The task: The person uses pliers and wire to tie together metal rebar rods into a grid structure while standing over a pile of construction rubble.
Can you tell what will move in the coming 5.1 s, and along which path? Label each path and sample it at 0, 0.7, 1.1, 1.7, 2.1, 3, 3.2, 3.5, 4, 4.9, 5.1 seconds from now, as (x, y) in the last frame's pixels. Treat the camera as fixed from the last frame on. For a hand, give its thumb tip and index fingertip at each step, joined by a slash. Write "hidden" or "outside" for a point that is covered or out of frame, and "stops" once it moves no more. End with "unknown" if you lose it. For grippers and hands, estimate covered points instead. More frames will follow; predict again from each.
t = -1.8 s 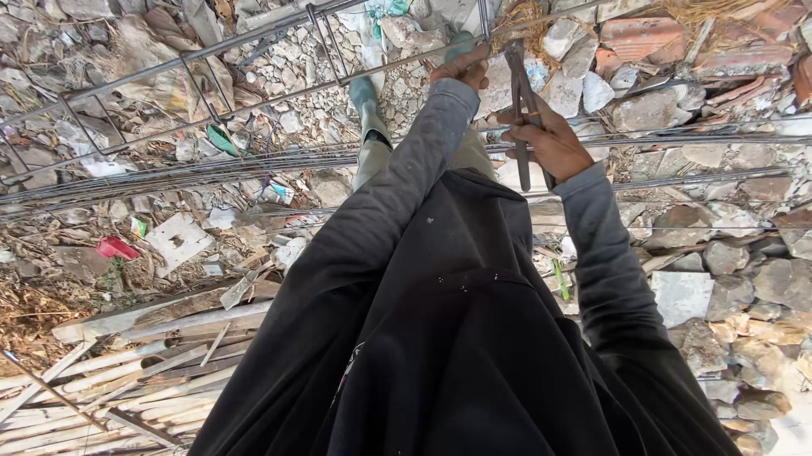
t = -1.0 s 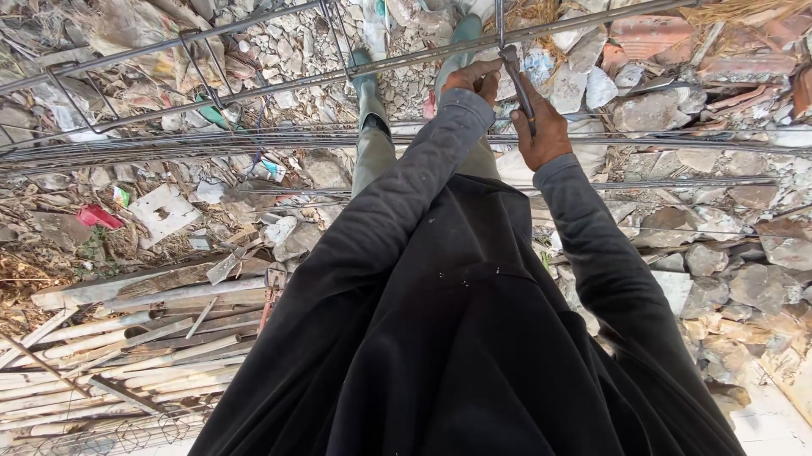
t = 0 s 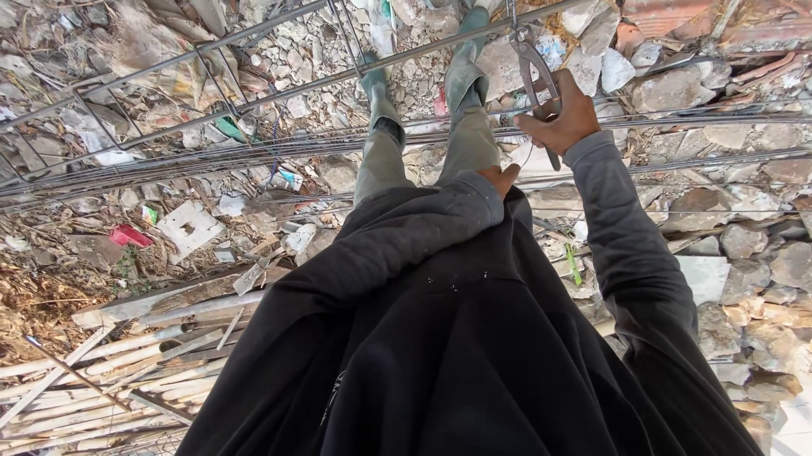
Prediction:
long metal pliers: (538, 86) (566, 78) (550, 76) (554, 73) (543, 92) (548, 79) (540, 94) (537, 74) (534, 90) (527, 93) (533, 85)
left hand: (502, 192)/(513, 170) (533, 38)/(498, 26) (559, 30)/(567, 52) (552, 31)/(551, 55) (559, 46)/(565, 52) (563, 22)/(561, 38) (558, 21)/(574, 48) (527, 15)/(529, 45) (536, 21)/(536, 49) (550, 35)/(546, 56) (543, 23)/(540, 43)
right hand: (522, 119)/(542, 89) (551, 103)/(557, 103) (534, 112)/(572, 78) (549, 105)/(582, 70) (570, 94)/(537, 117) (545, 118)/(576, 90) (535, 130)/(526, 128) (523, 118)/(567, 72) (535, 114)/(553, 91) (512, 138)/(518, 140) (514, 124)/(524, 115)

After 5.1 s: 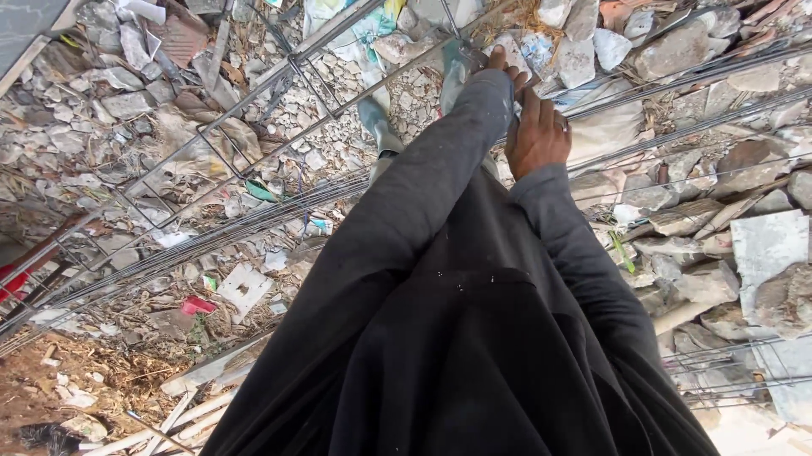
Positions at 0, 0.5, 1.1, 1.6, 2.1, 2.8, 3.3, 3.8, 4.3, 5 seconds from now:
long metal pliers: (511, 96) (518, 91) (533, 88) (532, 90) (528, 99) (517, 118) (520, 104) (516, 97) (518, 97) (517, 104)
left hand: (507, 38)/(511, 56) (519, 36)/(521, 44) (524, 58)/(527, 39) (511, 71)/(517, 46) (520, 69)/(520, 69) (528, 88)/(522, 92) (517, 69)/(511, 78) (506, 59)/(505, 63) (528, 61)/(519, 77) (534, 62)/(525, 81)
right hand: (498, 139)/(507, 127) (508, 138)/(532, 104) (541, 131)/(561, 74) (544, 142)/(571, 74) (539, 134)/(548, 99) (537, 139)/(517, 149) (540, 124)/(528, 130) (525, 119)/(543, 95) (534, 112)/(518, 135) (538, 132)/(513, 148)

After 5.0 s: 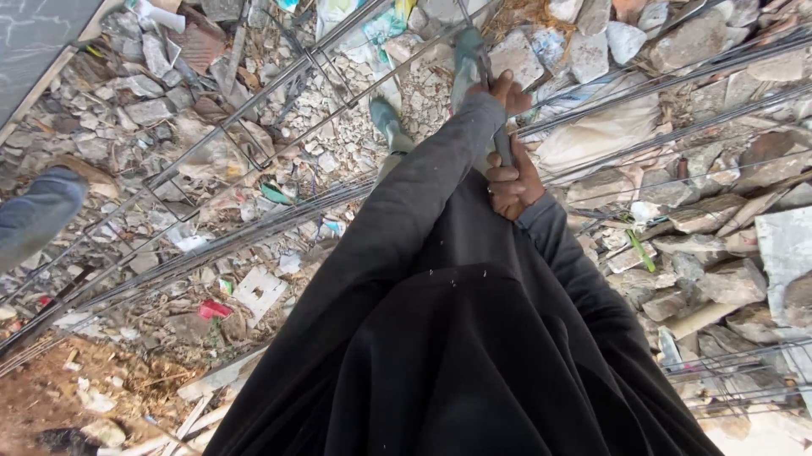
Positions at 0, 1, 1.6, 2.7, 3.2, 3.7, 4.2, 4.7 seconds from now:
long metal pliers: (499, 114) hidden hidden outside outside outside outside outside
left hand: (516, 72)/(510, 91) outside outside outside outside (551, 2)/outside outside (447, 22)/(455, 40)
right hand: (516, 141)/(491, 157) (524, 75)/(476, 59) (439, 62)/(447, 36) unknown

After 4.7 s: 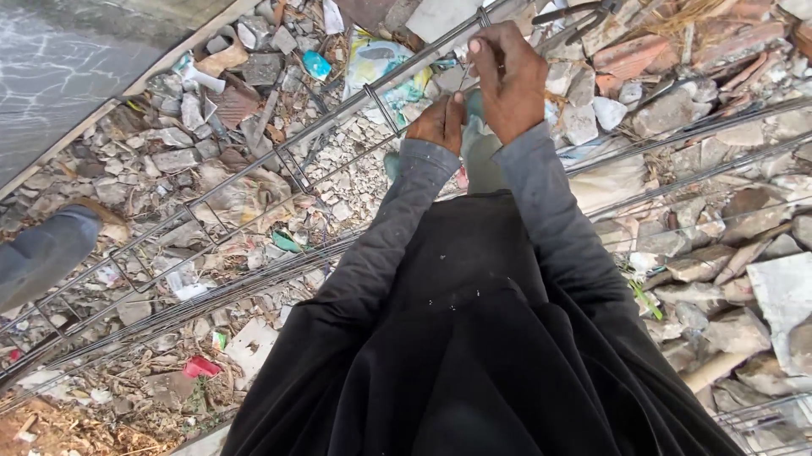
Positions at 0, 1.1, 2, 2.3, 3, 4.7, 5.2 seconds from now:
short piece of thin tie wire: (463, 79) (362, 146) (367, 141) (365, 143) (362, 144) hidden hidden
left hand: (454, 101)/(459, 115) (371, 158)/(373, 154) (378, 153)/(377, 154) (377, 151)/(378, 155) (370, 151)/(374, 159) (377, 110)/(381, 101) unknown
right hand: (478, 53)/(485, 38) (360, 139)/(362, 133) (349, 117)/(359, 116) (352, 127)/(359, 126) (383, 145)/(370, 140) (379, 146)/(365, 149) (379, 142)/(369, 131)

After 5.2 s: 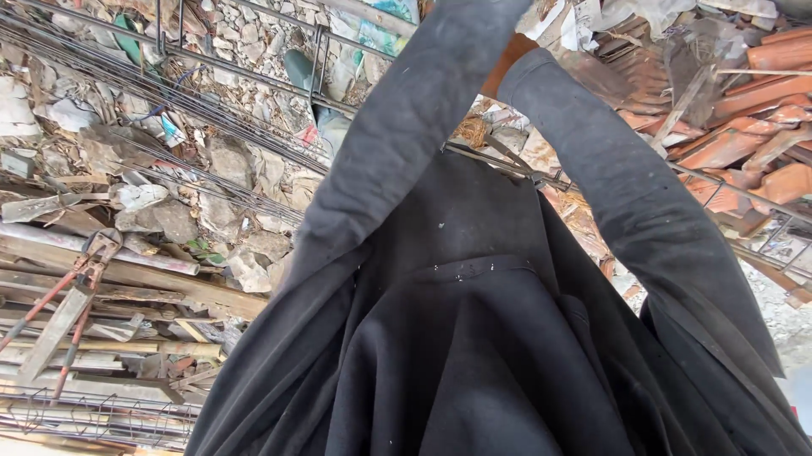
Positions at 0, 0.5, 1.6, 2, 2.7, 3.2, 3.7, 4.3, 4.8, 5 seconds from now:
long metal pliers: (511, 160) (511, 160) (511, 160) (566, 173) (595, 74) (535, 48) (505, 22) (509, 18) (509, 34) (526, 46)
right hand: (467, 72)/(466, 52) (495, 57)/(482, 48) (546, 189)/(542, 181) (588, 182)/(584, 177) (627, 51)/(582, 41) (559, 81)/(553, 47) (538, 8)/(505, 17) outside/(508, 11) (514, 41)/(522, 21) (503, 55)/(534, 59)

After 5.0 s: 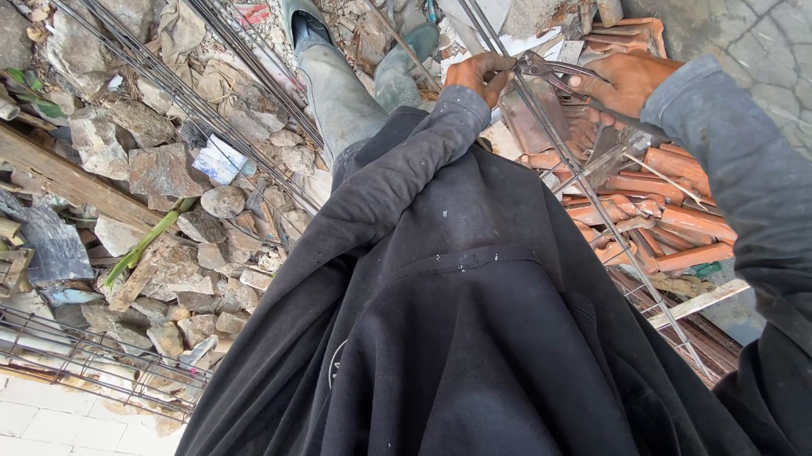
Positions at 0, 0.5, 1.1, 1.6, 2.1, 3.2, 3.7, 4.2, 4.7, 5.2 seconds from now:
long metal pliers: (581, 84) (558, 95) (571, 67) (581, 61) (591, 65) (621, 81) (624, 96) (621, 102) (625, 105) (706, 93)
short piece of thin tie wire: (514, 66) (513, 66) (515, 71) (520, 66) (519, 67) (527, 73) (526, 71) (523, 77) (531, 69) (523, 89)
left hand: (507, 75)/(510, 60) (503, 72)/(506, 61) (509, 76)/(512, 66) (588, 79)/(559, 88) (570, 44)/(598, 66) (610, 50)/(636, 59) (600, 48)/(643, 58) (592, 58)/(628, 65) (611, 71)/(639, 83) (696, 119)/(679, 95)
right hand: (571, 83)/(585, 100) (558, 132)/(569, 98) (609, 85)/(617, 56) (609, 70)/(621, 60) (620, 80)/(624, 39) (643, 122)/(658, 71) (658, 79)/(663, 105) (671, 90)/(664, 120) (675, 100)/(659, 132) (645, 155)/(646, 120)

